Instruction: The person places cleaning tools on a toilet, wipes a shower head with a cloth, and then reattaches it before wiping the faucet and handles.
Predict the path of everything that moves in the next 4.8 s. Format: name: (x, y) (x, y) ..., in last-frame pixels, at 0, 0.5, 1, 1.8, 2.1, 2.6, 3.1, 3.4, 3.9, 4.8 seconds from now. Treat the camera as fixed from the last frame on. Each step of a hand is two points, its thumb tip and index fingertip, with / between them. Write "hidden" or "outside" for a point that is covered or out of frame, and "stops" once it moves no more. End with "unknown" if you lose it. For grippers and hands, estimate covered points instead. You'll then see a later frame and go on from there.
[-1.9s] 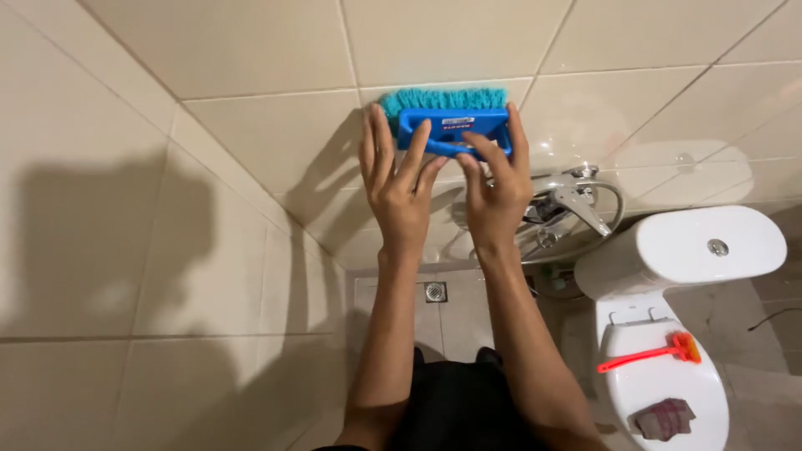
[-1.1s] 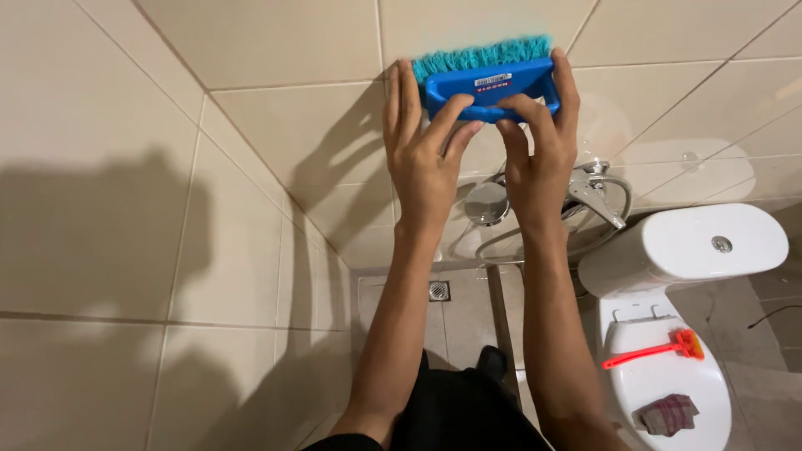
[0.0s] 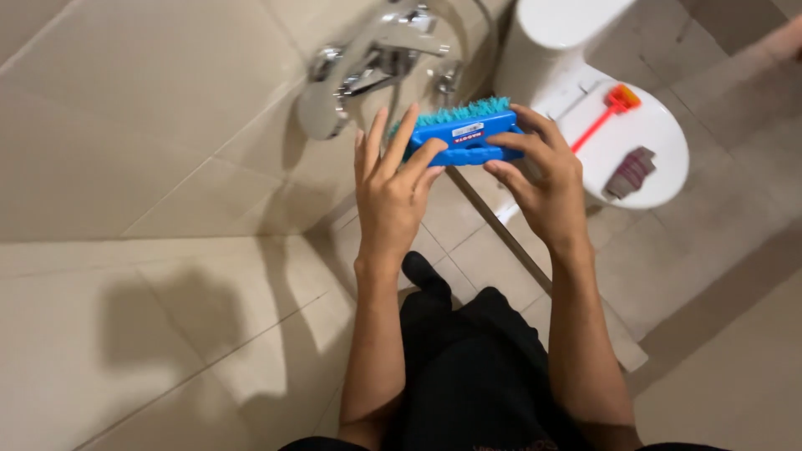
blue scrub brush: (461, 134) (584, 202) (668, 233) (638, 211) (638, 197) (620, 185) (620, 178) (608, 176) (613, 162) (605, 156)
left hand: (442, 170)/(440, 145) (558, 218)/(571, 200) (638, 233)/(662, 210) (640, 220)/(642, 198) (635, 195)/(628, 186) (616, 161)/(614, 174) (611, 156)/(610, 171) (597, 155)/(601, 170) (603, 148)/(603, 156) (620, 178)/(620, 183)
right hand: (482, 168)/(491, 139) (602, 240)/(618, 218) (670, 271)/(687, 259) (635, 237)/(638, 240) (631, 228)/(635, 226) (614, 212)/(618, 210) (613, 201)/(622, 198) (602, 193)/(610, 191) (610, 180)/(617, 176) (619, 194)/(621, 189)

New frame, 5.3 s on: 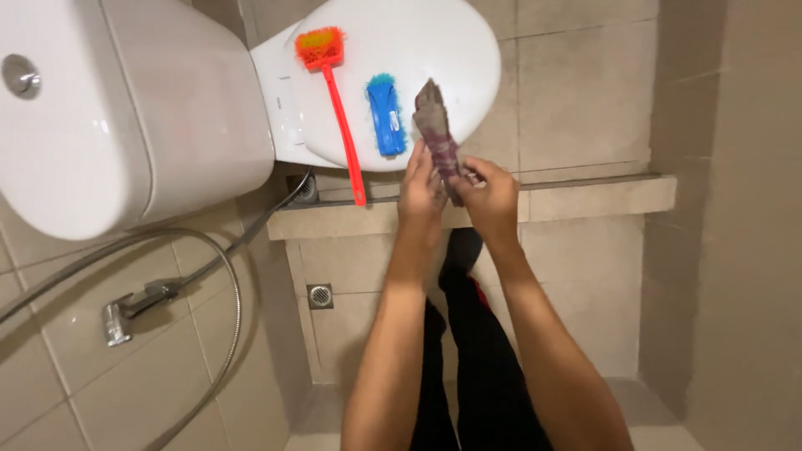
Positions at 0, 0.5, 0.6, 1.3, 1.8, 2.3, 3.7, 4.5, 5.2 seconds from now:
purple and grey plaid cloth: (437, 135) (389, 262) (371, 287) outside outside outside outside outside outside
left hand: (422, 157)/(427, 141) (364, 275)/(382, 252) (353, 303)/(369, 269) outside outside outside outside outside outside
right hand: (454, 179)/(457, 167) (428, 338)/(425, 319) (421, 374)/(414, 354) outside outside outside outside outside unknown

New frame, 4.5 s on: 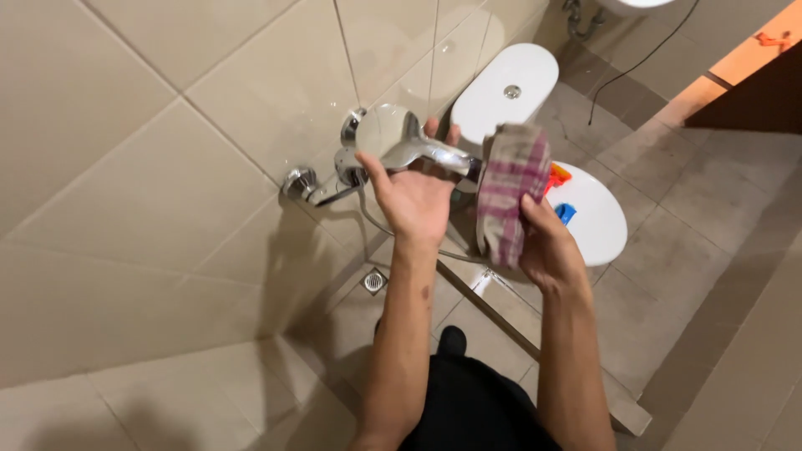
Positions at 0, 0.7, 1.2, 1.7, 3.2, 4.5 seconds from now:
purple and grey plaid cloth: (513, 192) (451, 154) (453, 138) (528, 186) (562, 204) (529, 223)
chrome shower head: (392, 138) (428, 124) (437, 138) (487, 158) (509, 186) (462, 158)
left hand: (358, 153)/(412, 117) (399, 139)/(449, 122) (428, 159)/(476, 139) (452, 168)/(509, 155) (466, 193)/(526, 172) (425, 148)/(484, 135)
right hand: (526, 196)/(510, 178) (458, 194)/(469, 155) (466, 155)/(481, 122) (519, 210)/(555, 169) (565, 231)/(586, 198) (525, 249)/(542, 218)

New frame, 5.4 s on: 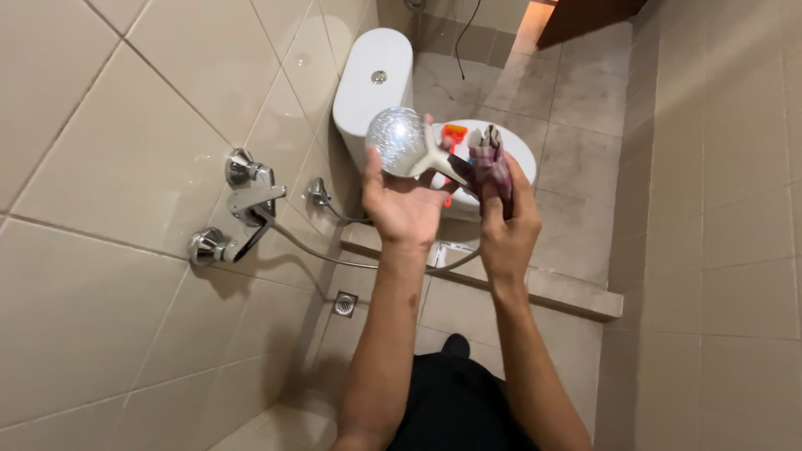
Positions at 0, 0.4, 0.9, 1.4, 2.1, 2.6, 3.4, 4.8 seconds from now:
purple and grey plaid cloth: (491, 168) (498, 174) (487, 171) (467, 167) (405, 151) (410, 177) (417, 173) (403, 213)
chrome shower head: (401, 143) (437, 149) (448, 155) (430, 161) (377, 154) (338, 156) (336, 156) (352, 201)
left hand: (368, 153)/(408, 121) (405, 157)/(439, 128) (428, 165)/(455, 136) (418, 176)/(443, 150) (367, 168)/(402, 143) (302, 165)/(347, 133) (295, 165)/(341, 128) (315, 216)/(354, 179)
right hand: (489, 181)/(501, 153) (512, 204)/(511, 163) (503, 207)/(505, 168) (481, 200)/(486, 158) (426, 190)/(425, 151) (417, 206)/(426, 174) (427, 197)/(434, 167) (428, 243)/(420, 210)

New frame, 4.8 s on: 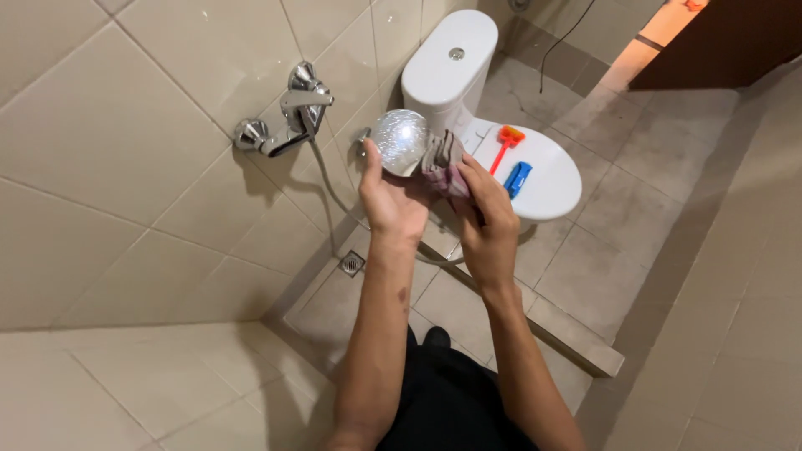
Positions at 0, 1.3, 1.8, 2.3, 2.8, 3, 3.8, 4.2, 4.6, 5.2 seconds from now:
purple and grey plaid cloth: (445, 164) (429, 130) (473, 146) (501, 176) (498, 171) (508, 183) (486, 167) (452, 138) (450, 163) (437, 142)
chrome shower head: (401, 142) (421, 127) (448, 131) (461, 143) (470, 174) (467, 159) (442, 149) (418, 125) (391, 113) (424, 139)
left hand: (363, 142)/(409, 124) (405, 124)/(447, 123) (416, 128)/(469, 129) (422, 139)/(470, 129) (458, 174)/(491, 162) (438, 157)/(472, 142) (412, 142)/(450, 134) (384, 119)/(429, 115) (356, 103)/(400, 97) (403, 135)/(441, 130)
right hand: (459, 202)/(462, 164) (433, 168)/(437, 137) (470, 178)/(489, 147) (497, 210)/(517, 178) (502, 204)/(516, 173) (510, 211)/(523, 179) (487, 194)/(503, 161) (450, 168)/(469, 138) (446, 189)/(464, 160) (444, 181)/(451, 148)

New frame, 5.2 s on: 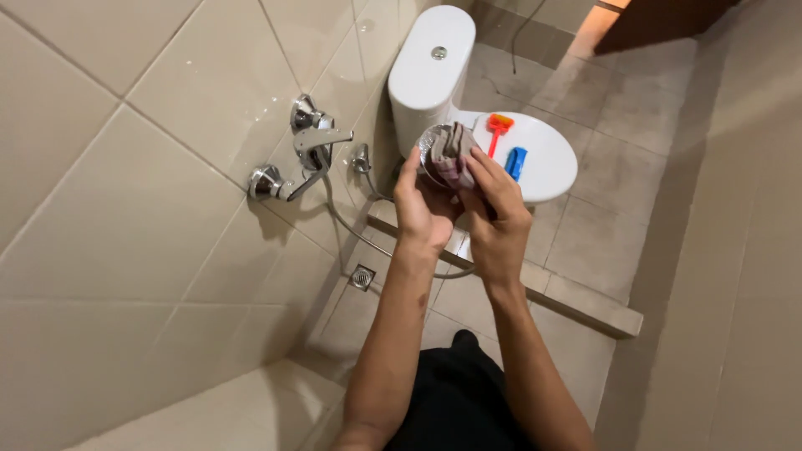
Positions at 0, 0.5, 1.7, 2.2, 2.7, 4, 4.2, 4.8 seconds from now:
purple and grey plaid cloth: (454, 155) (509, 180) (516, 192) (495, 154) (459, 137) (431, 144) (471, 156) (498, 168)
chrome shower head: (432, 150) (456, 169) (476, 178) (466, 159) (415, 128) (397, 120) (399, 120) (447, 132)
left hand: (411, 150)/(447, 139) (424, 172)/(453, 151) (452, 180)/(473, 157) (446, 164)/(481, 144) (379, 138)/(451, 116) (369, 124)/(425, 114) (364, 123)/(428, 116) (416, 136)/(462, 118)
right hand: (465, 193)/(469, 160) (512, 206)/(523, 175) (528, 225)/(534, 195) (509, 189)/(519, 158) (467, 173)/(482, 126) (449, 178)/(447, 143) (480, 183)/(487, 154) (514, 202)/(517, 165)

